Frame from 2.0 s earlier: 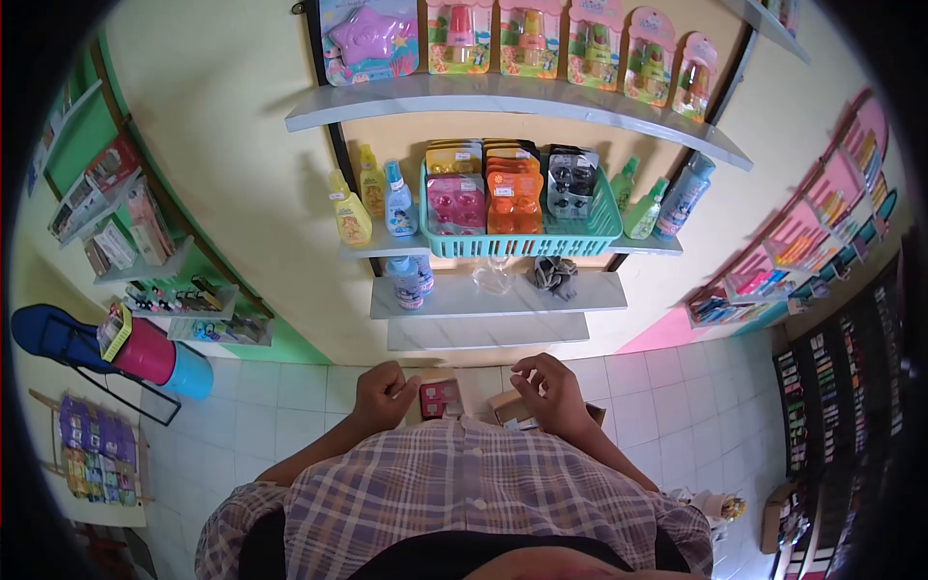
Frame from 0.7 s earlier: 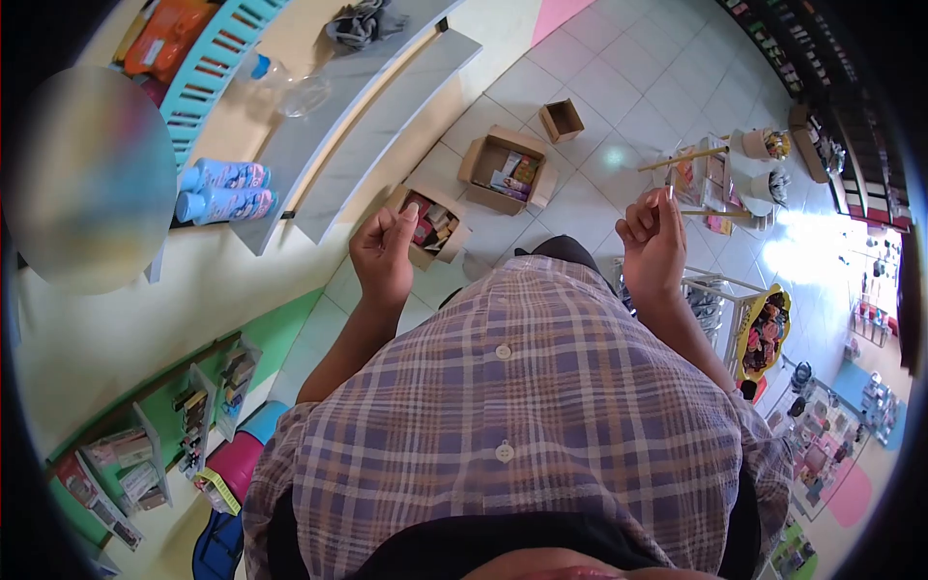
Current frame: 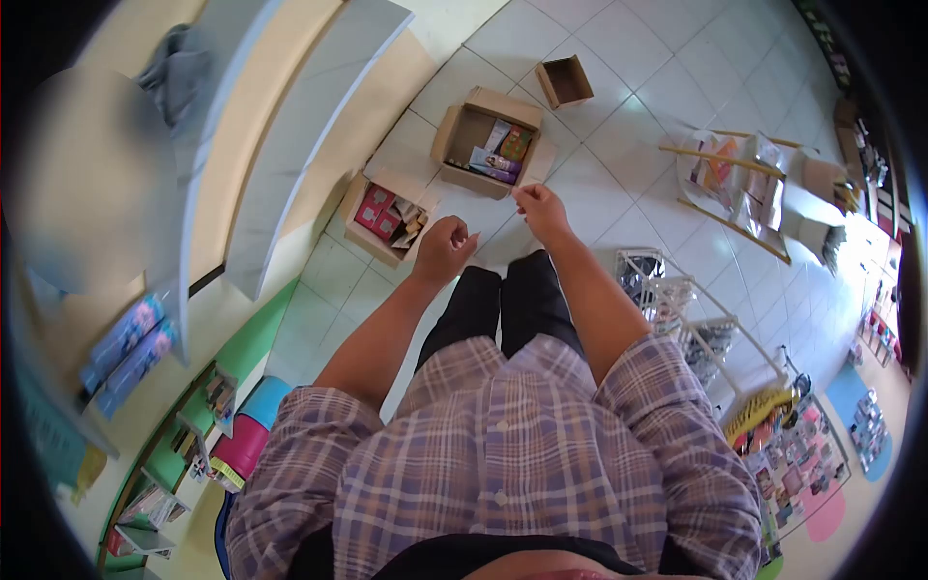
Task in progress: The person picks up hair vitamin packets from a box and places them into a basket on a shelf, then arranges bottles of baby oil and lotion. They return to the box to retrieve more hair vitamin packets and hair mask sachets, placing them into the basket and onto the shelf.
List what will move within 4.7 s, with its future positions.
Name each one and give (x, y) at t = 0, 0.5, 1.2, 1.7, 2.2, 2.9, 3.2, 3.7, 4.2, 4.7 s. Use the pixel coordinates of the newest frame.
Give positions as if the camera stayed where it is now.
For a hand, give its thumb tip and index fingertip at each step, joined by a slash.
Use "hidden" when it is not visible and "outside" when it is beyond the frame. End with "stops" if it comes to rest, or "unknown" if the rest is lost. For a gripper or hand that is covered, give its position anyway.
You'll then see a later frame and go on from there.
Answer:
orange blister pack with green capsules: (515, 144) (515, 144) (473, 181) (491, 212) (527, 177) (566, 169) (574, 170) (569, 179) (549, 197) (409, 104)
orange blister pack with green capsules: hidden hidden (506, 146) (520, 185) (552, 175) (566, 158) (565, 164) (557, 178) (585, 192) (552, 380)
orange blister pack with green capsules: hidden hidden hidden (516, 143) (516, 143) (516, 143) (518, 141) (515, 142) (486, 164) (155, 352)
left hand: (479, 237)/(460, 240) (471, 176)/(467, 157) (461, 181)/(469, 169) (496, 209)/(495, 206) (534, 160)/(531, 158) (523, 151)/(506, 141) (518, 152)/(500, 142) (520, 148)/(511, 145) (491, 189)/(497, 162) (212, 494)/(170, 384)
right hand: (515, 192)/(519, 199) (528, 158)/(531, 156) (513, 146)/(509, 142) (522, 182)/(526, 180) (546, 175)/(544, 168) (575, 159)/(581, 158) (584, 158)/(578, 154) (581, 167)/(572, 160) (562, 200)/(562, 180) (272, 460)/(278, 225)

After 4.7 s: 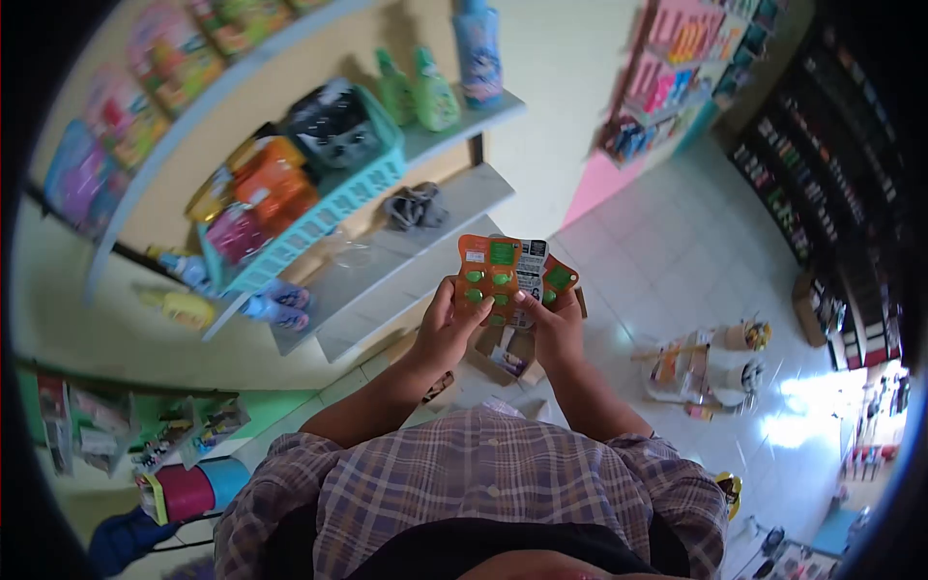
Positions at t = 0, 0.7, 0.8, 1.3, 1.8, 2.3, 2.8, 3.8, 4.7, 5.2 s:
orange blister pack with green capsules: (531, 273) (373, 383) (371, 398) (346, 393) (342, 420) (346, 388) (351, 358) hidden hidden hidden
orange blister pack with green capsules: (555, 281) (371, 319) (363, 328) (343, 342) (312, 372) (341, 355) (366, 356) (426, 246) (481, 159) (476, 179)
orange blister pack with green capsules: (487, 277) (344, 358) (342, 359) (311, 365) (298, 377) (302, 390) (326, 380) (306, 216) (338, 126) (335, 132)
left hand: (486, 303)/(481, 285) (358, 406)/(350, 386) (361, 417)/(352, 397) (334, 423)/(319, 401) (328, 429)/(317, 416) (295, 415)/(306, 391) (328, 404)/(322, 378) (289, 239)/(259, 197) (316, 125)/(310, 109) (308, 115)/(304, 107)
right hand: (517, 295)/(532, 271) (365, 343)/(365, 316) (360, 349)/(354, 329) (340, 358)/(331, 349) (315, 391)/(296, 366) (334, 379)/(323, 355) (351, 390)/(354, 358) (446, 223)/(428, 208) (500, 137)/(476, 123) (492, 158)/(471, 140)

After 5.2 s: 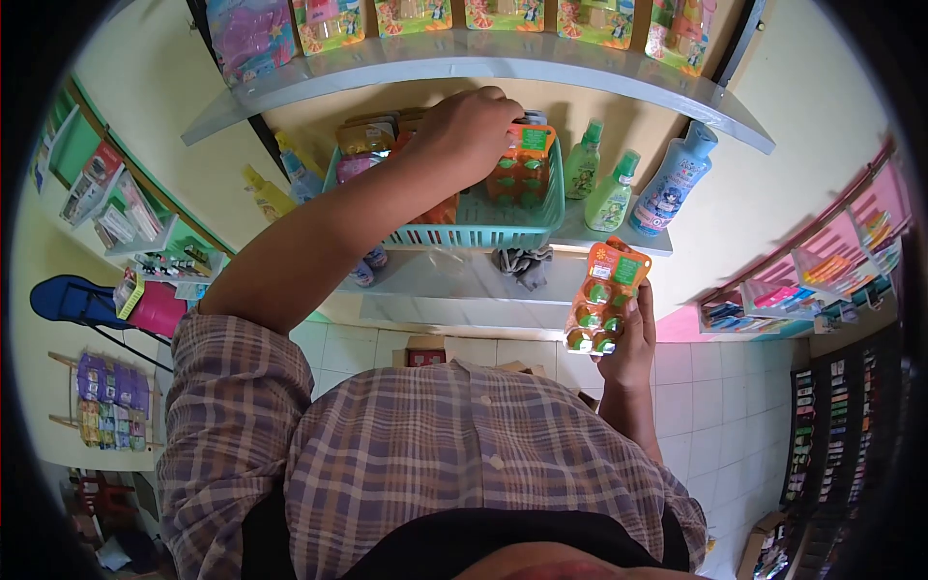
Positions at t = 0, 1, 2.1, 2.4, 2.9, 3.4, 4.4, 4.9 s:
orange blister pack with green capsules: (605, 299) (517, 177) (513, 190) (512, 192) (515, 191) (513, 188) (508, 189) (482, 176)
orange blister pack with green capsules: (521, 165) (489, 179) (491, 167) (494, 164) hidden hidden hidden hidden
left hand: (509, 133)/(510, 122) (497, 141)/(481, 130) (464, 144)/(467, 132) (477, 149)/(477, 137) (500, 137)/(516, 141) (489, 122)/(510, 123) (480, 154)/(493, 142) (341, 169)/(345, 148)
right hand: (631, 295)/(624, 262) (556, 149)/(543, 137) (557, 165)/(543, 153) (558, 173)/(539, 159) (553, 185)/(542, 150) (553, 184)/(539, 149) (541, 190)/(539, 144) (489, 192)/(487, 138)

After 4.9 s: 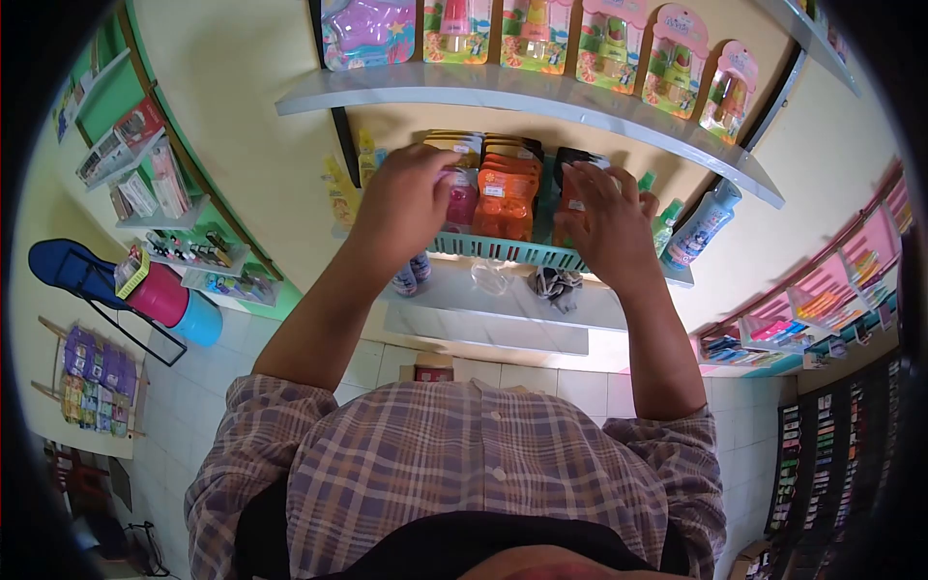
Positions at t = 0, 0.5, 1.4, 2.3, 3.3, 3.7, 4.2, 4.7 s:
left hand: (448, 176)/(454, 157) (486, 195)/(470, 190) (489, 180)/(480, 149) (491, 134)/(487, 130) (479, 228)/(474, 194) (487, 243)/(479, 212) (433, 184)/(438, 169) (427, 196)/(431, 175)
right hand: (567, 219)/(572, 173) (530, 202)/(549, 200) (546, 178)/(560, 162) (552, 152)/(542, 143) (563, 241)/(569, 226) (529, 244)/(552, 237) (542, 254)/(562, 236) (608, 308)/(614, 303)

